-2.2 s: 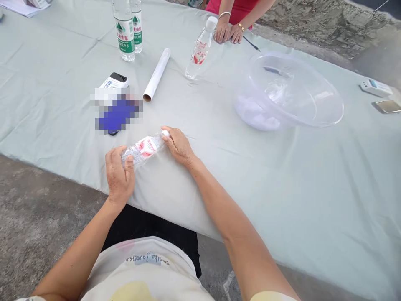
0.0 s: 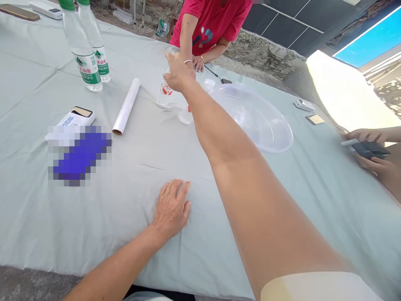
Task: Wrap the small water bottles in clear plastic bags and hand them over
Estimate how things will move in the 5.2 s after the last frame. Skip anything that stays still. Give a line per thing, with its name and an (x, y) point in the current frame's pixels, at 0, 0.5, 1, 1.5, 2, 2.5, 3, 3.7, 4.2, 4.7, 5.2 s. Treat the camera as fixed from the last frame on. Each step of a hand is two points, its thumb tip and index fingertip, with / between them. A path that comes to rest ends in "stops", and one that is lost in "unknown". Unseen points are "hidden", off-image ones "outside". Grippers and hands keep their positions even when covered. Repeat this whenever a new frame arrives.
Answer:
small water bottle with red label: (167, 85) (153, 129) stops
clear plastic wrap sheet: hidden hidden (242, 117) (268, 99) (197, 183) (195, 204) (199, 209) (199, 212) (192, 215) (204, 211) (260, 232)
left hand: (184, 200)/(191, 184) (184, 201)/(189, 191) (184, 201)/(189, 194) (185, 201)/(189, 197) (190, 200)/(190, 197) (195, 204)/(183, 204) (196, 206)/(186, 211) (196, 214)/(190, 207) (182, 190)/(170, 189) (182, 195)/(172, 198) (210, 217)/(206, 219)
right hand: (168, 75)/(162, 63) (149, 115)/(148, 111) (243, 101)/(242, 102) (261, 101)/(260, 103) (205, 198)/(200, 186) (205, 196)/(197, 201) (192, 202)/(192, 202) (212, 194)/(208, 196) (216, 191)/(211, 194) (259, 193)/(249, 194) (254, 197)/(240, 196)

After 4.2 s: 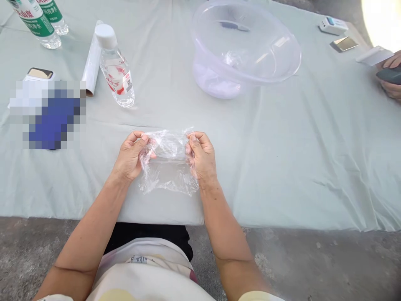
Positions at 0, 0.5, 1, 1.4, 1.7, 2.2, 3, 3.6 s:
clear plastic wrap sheet: (168, 161) (181, 155) (236, 164) (231, 169) (219, 176) (156, 166) (152, 157) (186, 173)
left hand: (153, 136)/(145, 140) (155, 142)/(149, 148) (179, 155)/(183, 162) (196, 160)/(195, 179) (193, 162)/(183, 166) (109, 137)/(108, 151) (121, 131)/(117, 130) (161, 169)/(151, 174)
right hand: (191, 133)/(189, 139) (237, 126)/(230, 132) (229, 129)/(217, 134) (225, 125)/(208, 132) (235, 126)/(217, 127) (222, 139)/(213, 144) (167, 191)/(169, 201) (157, 190)/(161, 196)

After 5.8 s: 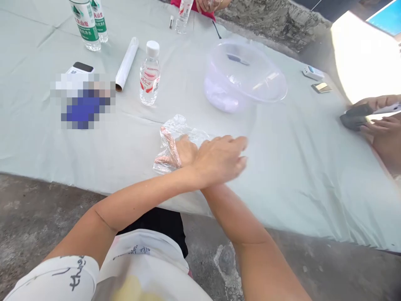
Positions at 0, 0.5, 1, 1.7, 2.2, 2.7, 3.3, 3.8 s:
small water bottle with red label: (149, 76) (149, 76) (149, 76) (151, 78) (174, 115) (209, 96) (187, 153) hidden
clear plastic wrap sheet: (179, 144) (187, 148) (168, 149) (159, 150) stops
left hand: (240, 158)/(239, 156) (175, 146)/(175, 131) (134, 167)/(150, 135) (125, 171)/(146, 135) (123, 170)/(147, 134) (123, 168)/(147, 134) stops
right hand: (156, 158)/(169, 132) (156, 160)/(166, 132) (187, 160)/(185, 134) (140, 99)/(149, 80) (171, 124)/(161, 130) (206, 103)/(207, 107) (185, 152)/(189, 161) unknown

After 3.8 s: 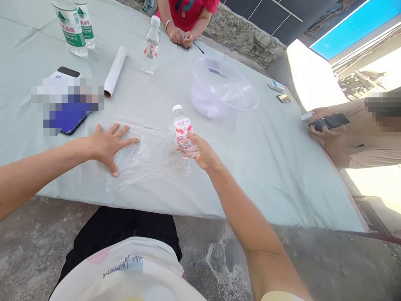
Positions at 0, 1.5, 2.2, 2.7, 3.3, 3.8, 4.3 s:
small water bottle with red label: hidden (163, 128) (175, 124) (180, 124) (180, 125) (200, 122) (216, 121)
clear plastic wrap sheet: (150, 156) (167, 150) (142, 156) (149, 155) (157, 155) stops
left hand: (116, 173)/(138, 141) (153, 163)/(155, 165) (113, 173)/(110, 166) (119, 178)/(116, 167) (161, 126)/(161, 126) (172, 145)/(177, 148) (170, 145)/(173, 142)

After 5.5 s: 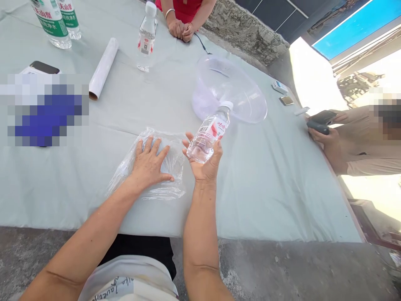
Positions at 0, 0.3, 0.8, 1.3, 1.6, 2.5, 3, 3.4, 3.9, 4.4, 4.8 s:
small water bottle with red label: (210, 135) (178, 159) (169, 162) (168, 166) (167, 167) (167, 167) (167, 165) (165, 166) (167, 163) (159, 164) (156, 163)
clear plastic wrap sheet: (152, 167) (152, 167) (152, 167) (152, 167) (152, 167) (152, 167) (147, 167) (139, 167) stops
left hand: (172, 177)/(168, 147) (173, 172)/(168, 139) (161, 163)/(164, 145) (158, 151)/(161, 145) (169, 155)/(163, 150) (171, 155)/(162, 147) (169, 153)/(164, 148) (167, 153)/(161, 151) (148, 146)/(150, 140) (155, 143)/(149, 142) (150, 143)/(149, 144)
right hand: (216, 138)/(198, 135) (183, 161)/(173, 167) (168, 165)/(168, 171) (160, 170)/(170, 173) (177, 162)/(179, 168) (192, 150)/(190, 152) (177, 181)/(175, 184) (165, 182)/(172, 180) (163, 182)/(176, 169) (149, 184)/(165, 168) (179, 157)/(177, 151)

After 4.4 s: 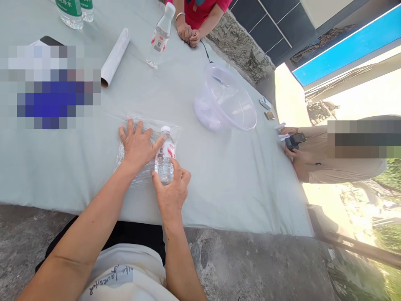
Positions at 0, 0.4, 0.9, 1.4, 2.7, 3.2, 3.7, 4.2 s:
small water bottle with red label: (165, 156) (161, 156) (159, 156) (147, 152) (104, 146) (127, 140) (198, 137) (205, 134)
clear plastic wrap sheet: (148, 154) (148, 154) (142, 154) (127, 159) (92, 145) (126, 140) (208, 132) (211, 124)
left hand: (162, 136)/(155, 134) (158, 135)/(155, 137) (144, 137)/(147, 130) (133, 132)/(132, 122) (127, 176)/(113, 151) (91, 138)/(106, 141) (178, 135)/(175, 136) (193, 150)/(188, 142)
right hand: (155, 174)/(170, 160) (183, 151)/(180, 146) (166, 146)/(164, 133) (137, 146)/(141, 129) (99, 108)/(92, 122) (159, 127)/(152, 123) (222, 117)/(222, 124) (225, 126)/(208, 118)

